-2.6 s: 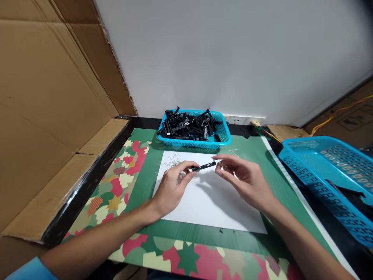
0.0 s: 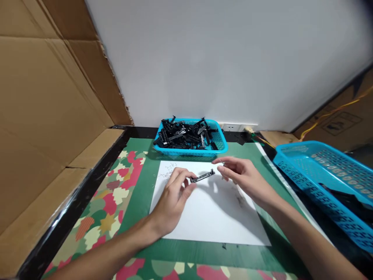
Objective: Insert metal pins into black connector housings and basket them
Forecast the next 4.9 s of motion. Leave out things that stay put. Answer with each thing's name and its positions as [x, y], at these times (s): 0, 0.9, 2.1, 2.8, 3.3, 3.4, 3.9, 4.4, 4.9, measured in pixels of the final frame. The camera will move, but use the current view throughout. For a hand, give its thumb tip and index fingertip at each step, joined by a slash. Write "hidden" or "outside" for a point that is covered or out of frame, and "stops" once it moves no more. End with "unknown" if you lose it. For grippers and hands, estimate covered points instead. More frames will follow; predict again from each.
black connector housing: [202, 177] [197, 179] [196, 180] [190, 210] [193, 215] [196, 215] [194, 215] [198, 209] [206, 212]
thin metal rod tool: hidden [229, 168] [225, 170] [219, 198] [215, 202] [217, 201] [219, 203] [225, 202] [225, 201]
left hand: [196, 182]/[199, 178] [197, 183]/[200, 179] [196, 182]/[199, 178] [201, 187]/[197, 199] [203, 189]/[197, 201] [203, 189]/[197, 201] [203, 189]/[197, 202] [199, 182]/[210, 195] [200, 185]/[214, 190]
right hand: [218, 164]/[215, 165] [222, 172]/[225, 176] [221, 175]/[223, 175] [206, 194]/[205, 189] [209, 197]/[203, 201] [208, 195]/[202, 198] [204, 197]/[200, 195] stops

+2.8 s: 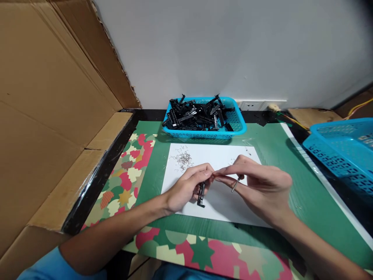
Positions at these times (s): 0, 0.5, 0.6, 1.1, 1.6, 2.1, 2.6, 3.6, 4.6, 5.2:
black connector housing: [202, 193] [205, 198] [208, 198] [206, 198] [210, 193] [219, 196] [218, 197] [221, 171] [215, 174] [212, 178]
thin metal rod tool: [235, 184] [231, 187] [232, 186] [235, 188] [242, 188] [242, 186] [239, 187] [231, 179] [222, 178] [226, 164]
left hand: [214, 171]/[209, 183] [217, 173]/[209, 185] [217, 173]/[209, 185] [216, 173]/[209, 185] [212, 166]/[223, 179] [214, 169]/[228, 175] [212, 171]/[225, 179] [211, 165]/[219, 162] [208, 179]/[213, 173] [209, 181]/[214, 180]
right hand: [219, 178]/[220, 173] [223, 181]/[217, 186] [222, 180]/[216, 183] [218, 181]/[213, 179] [216, 179]/[214, 179] [217, 180]/[216, 179] [216, 179]/[214, 179] [223, 171]/[216, 169] [229, 172]/[211, 167] [219, 168]/[218, 171]

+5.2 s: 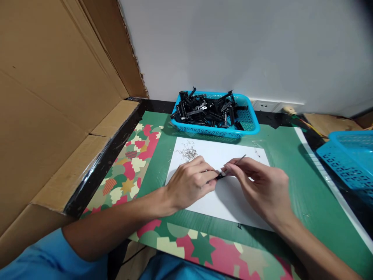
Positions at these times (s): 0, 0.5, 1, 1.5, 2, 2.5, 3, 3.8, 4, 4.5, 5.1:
black connector housing: [219, 176] [219, 176] [224, 170] [216, 150] [199, 135] [198, 138] [201, 139] [216, 161] [214, 161] [218, 153] [217, 162]
thin metal rod tool: [236, 163] [232, 165] [250, 158] [246, 156] [213, 171] [205, 171] [198, 168] [233, 158] [235, 157] [240, 155] [245, 153]
left hand: [215, 178]/[221, 178] [215, 179]/[216, 180] [215, 175]/[219, 171] [211, 154]/[207, 150] [204, 144]/[197, 141] [202, 141]/[197, 143] [203, 142]/[202, 145] [223, 165]/[224, 165] [224, 163]/[221, 165] [219, 157]/[216, 160] [225, 170]/[226, 168]
right hand: [228, 166]/[227, 170] [224, 168]/[223, 172] [240, 157]/[235, 161] [242, 158]/[242, 160] [217, 168]/[212, 170] [205, 171]/[200, 173] [194, 170]/[194, 171] [223, 157]/[221, 163] [225, 162]/[220, 163] [228, 158]/[225, 163] [234, 153]/[235, 159]

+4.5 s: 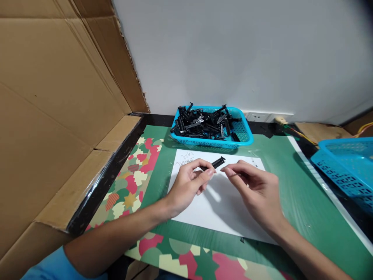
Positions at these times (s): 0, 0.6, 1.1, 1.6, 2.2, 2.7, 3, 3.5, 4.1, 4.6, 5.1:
black connector housing: [215, 165] [215, 173] [223, 181] [222, 181] [221, 182] [221, 182] [221, 182] [222, 184] [223, 183] [222, 183] [231, 183]
thin metal rod tool: [236, 166] [241, 164] [232, 167] [231, 164] [229, 168] [230, 170] [229, 173] [248, 159] [236, 165] [234, 167] hidden
left hand: [216, 169]/[214, 172] [223, 181]/[225, 179] [227, 190]/[225, 186] [227, 190]/[224, 185] [224, 190]/[225, 185] [224, 191]/[224, 187] [221, 190]/[223, 188] [224, 192]/[225, 192] [222, 196]/[224, 191] [222, 196]/[220, 194] [223, 181]/[220, 183]
right hand: [225, 170]/[222, 174] [231, 164]/[233, 170] [226, 167]/[228, 174] [228, 169]/[230, 175] [227, 171]/[229, 177] [227, 173]/[230, 180] [226, 173]/[236, 187] [240, 161]/[234, 162] [229, 167]/[227, 173] [228, 168]/[225, 174] [233, 183]/[230, 181]

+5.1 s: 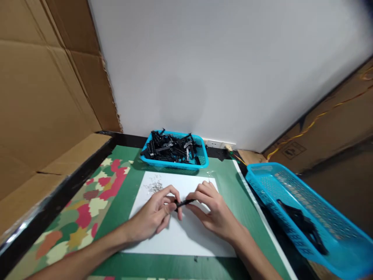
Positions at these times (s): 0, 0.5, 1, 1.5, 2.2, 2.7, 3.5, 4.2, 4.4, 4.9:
black connector housing: hidden hidden hidden hidden [155, 158] [159, 174] [160, 178] [173, 202] [170, 202] [173, 202]
left hand: [179, 201]/[178, 203] [180, 204]/[181, 198] [150, 171]/[158, 171] [162, 148]/[162, 148] [161, 159]/[161, 154] [157, 172]/[162, 173] [162, 178]/[164, 174] [182, 198]/[183, 208] [184, 204]/[182, 211] [181, 197]/[180, 204]
right hand: [188, 201]/[186, 200] [200, 198]/[192, 202] unknown

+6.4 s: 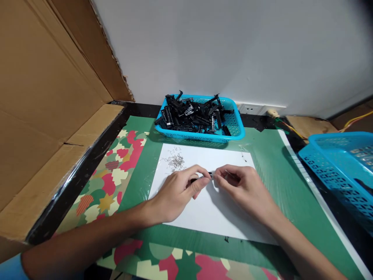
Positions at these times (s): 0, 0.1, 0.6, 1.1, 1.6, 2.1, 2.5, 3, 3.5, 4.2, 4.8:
black connector housing: [203, 177] [204, 177] [208, 176] [207, 175] [206, 176] [208, 175] [207, 177] [212, 181] [211, 180] [202, 167] [202, 172]
thin metal rod tool: hidden hidden [224, 173] [222, 180] [235, 158] [224, 160] [220, 161] [225, 161] [224, 166] [231, 164] [218, 173]
left hand: [210, 178]/[209, 183] [209, 178]/[205, 183] [209, 177]/[202, 187] [206, 174]/[202, 186] [207, 177]/[202, 188] [207, 175]/[202, 188] [201, 171]/[200, 186] [206, 184]/[203, 193] [207, 182]/[203, 193] [207, 176]/[203, 185] [210, 181]/[207, 186]
right hand: [216, 175]/[216, 184] [216, 174]/[216, 183] [217, 174]/[216, 182] [214, 175]/[213, 185] [225, 159]/[217, 157] [213, 160]/[207, 162] [208, 162]/[203, 166] [215, 161]/[210, 165] [215, 164]/[209, 169] [228, 166]/[226, 167] [214, 174]/[213, 178]

